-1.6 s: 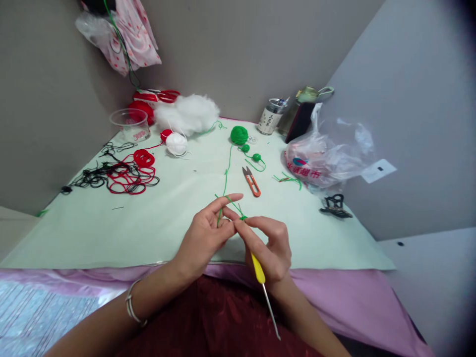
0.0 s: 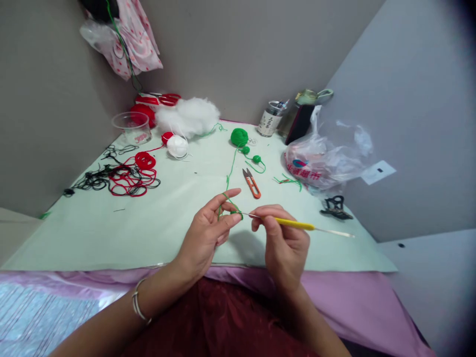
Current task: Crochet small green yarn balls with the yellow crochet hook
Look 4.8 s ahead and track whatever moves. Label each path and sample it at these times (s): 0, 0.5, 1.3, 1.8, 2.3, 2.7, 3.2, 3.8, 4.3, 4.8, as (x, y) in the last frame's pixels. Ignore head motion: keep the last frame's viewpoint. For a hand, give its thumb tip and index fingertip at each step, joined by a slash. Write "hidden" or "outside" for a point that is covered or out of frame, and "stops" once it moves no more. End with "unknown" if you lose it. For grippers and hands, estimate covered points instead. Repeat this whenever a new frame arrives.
yellow crochet hook: (293, 224) (288, 229) (277, 263) (292, 232) (290, 228) (293, 224) (292, 223) (301, 225) (276, 264) (296, 223)
small green crochet piece in progress: (238, 215) (243, 220) (240, 222) (245, 220) (244, 219) (243, 221) (245, 221) (242, 220) (242, 222) (245, 221)
left hand: (248, 215)/(241, 192) (250, 219)/(248, 199) (250, 223)/(245, 198) (254, 222)/(249, 200) (250, 217)/(249, 200) (252, 220)/(252, 200) (250, 219)/(253, 206) (247, 220)/(247, 207) (253, 226)/(246, 201) (254, 222)/(251, 202)
right hand: (262, 218)/(251, 216) (259, 217)/(250, 217) (250, 235)/(239, 227) (257, 221)/(246, 218) (262, 216)/(253, 217) (267, 215)/(257, 217) (264, 217)/(254, 218) (273, 218)/(259, 219) (250, 233)/(240, 227) (269, 215)/(258, 215)

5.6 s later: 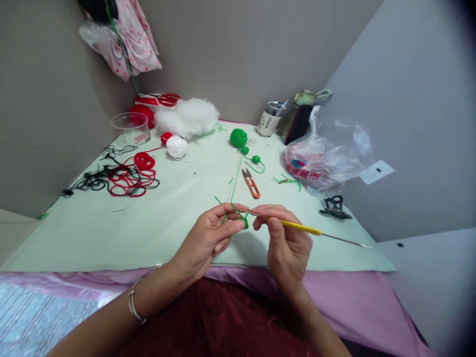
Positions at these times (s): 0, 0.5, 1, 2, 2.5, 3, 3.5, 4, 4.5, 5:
yellow crochet hook: (299, 227) (304, 225) (305, 226) (303, 231) (289, 233) (293, 216) (264, 267) (283, 240) (291, 221) (298, 225)
left hand: (251, 223)/(250, 211) (248, 218)/(243, 215) (248, 219)/(243, 215) (246, 217)/(241, 217) (252, 225)/(247, 198) (249, 221)/(246, 204) (250, 223)/(246, 204) (251, 221)/(248, 202) (249, 218)/(249, 202) (246, 221)/(245, 204)
right hand: (269, 214)/(257, 214) (276, 216)/(263, 217) (277, 218)/(263, 218) (272, 220)/(259, 220) (260, 223)/(247, 224) (276, 213)/(261, 218) (246, 235)/(237, 227) (251, 224)/(242, 219) (261, 211)/(251, 213) (266, 219)/(253, 220)

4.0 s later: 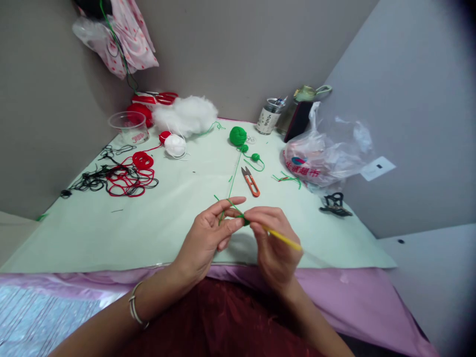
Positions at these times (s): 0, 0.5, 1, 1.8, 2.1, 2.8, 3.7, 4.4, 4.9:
yellow crochet hook: (283, 239) (291, 219) (298, 223) (262, 258) (287, 218) (297, 234) (290, 259) (302, 229) (267, 273)
left hand: (250, 220)/(247, 201) (249, 217)/(249, 201) (245, 220)/(244, 203) (249, 216)/(249, 200) (246, 216)/(246, 199) (242, 223)/(243, 206) (237, 224)/(241, 207) (242, 225)/(242, 207) (248, 225)/(244, 198)
right hand: (250, 223)/(241, 218) (261, 210)/(251, 211) (266, 218)/(252, 219) (247, 227)/(237, 220) (263, 213)/(252, 215) (263, 224)/(251, 224) (253, 239)/(242, 234) (272, 222)/(257, 224) (248, 236)/(237, 228)

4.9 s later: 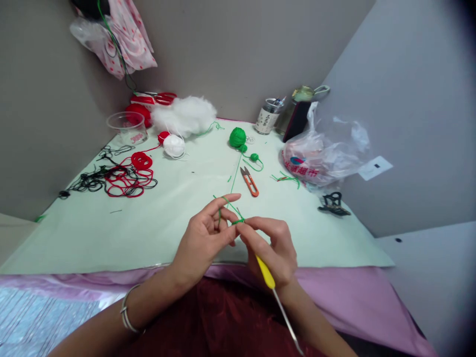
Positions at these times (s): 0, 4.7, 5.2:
large green yarn ball: (237, 138) (205, 156) (250, 119)
right hand: (248, 236)/(236, 228) (197, 148)/(198, 140) (197, 247)/(159, 205)

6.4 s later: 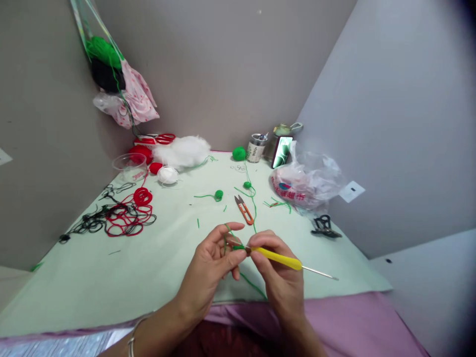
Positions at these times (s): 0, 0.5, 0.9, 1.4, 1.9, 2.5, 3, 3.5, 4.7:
yellow crochet hook: (278, 259) (284, 243) (290, 240) (291, 287) (292, 274) (294, 250) (291, 287) (292, 258) (292, 243)
left hand: (249, 246)/(244, 226) (250, 249)/(249, 232) (250, 246)/(249, 234) (248, 249)/(244, 229) (242, 241)/(237, 222) (250, 249)/(247, 231) (249, 249)/(244, 229) (258, 250)/(254, 229) (249, 249)/(253, 229)
right hand: (251, 250)/(250, 247) (268, 238)/(259, 239) (277, 237)/(264, 244) (258, 263)/(247, 256) (261, 258)/(251, 252) (278, 244)/(266, 248) (256, 262)/(244, 256) (262, 247)/(252, 246) (277, 238)/(266, 243)

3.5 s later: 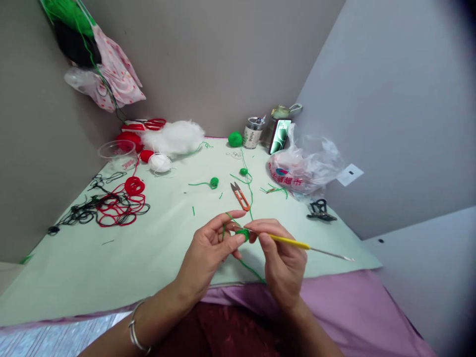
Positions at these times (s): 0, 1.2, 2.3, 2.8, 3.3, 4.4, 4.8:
yellow crochet hook: (288, 241) (287, 226) (269, 274) (283, 249) (282, 238) (277, 238) (293, 235)
left hand: (252, 234)/(249, 213) (244, 234)/(248, 213) (248, 236)/(244, 213) (248, 232)/(243, 209) (247, 230)/(246, 212) (244, 230)/(242, 210) (240, 229)/(240, 210)
right hand: (257, 231)/(246, 231) (272, 222)/(261, 228) (247, 246)/(237, 238) (251, 235)/(242, 232) (255, 229)/(246, 230) (255, 228)/(244, 231) (269, 228)/(257, 233)

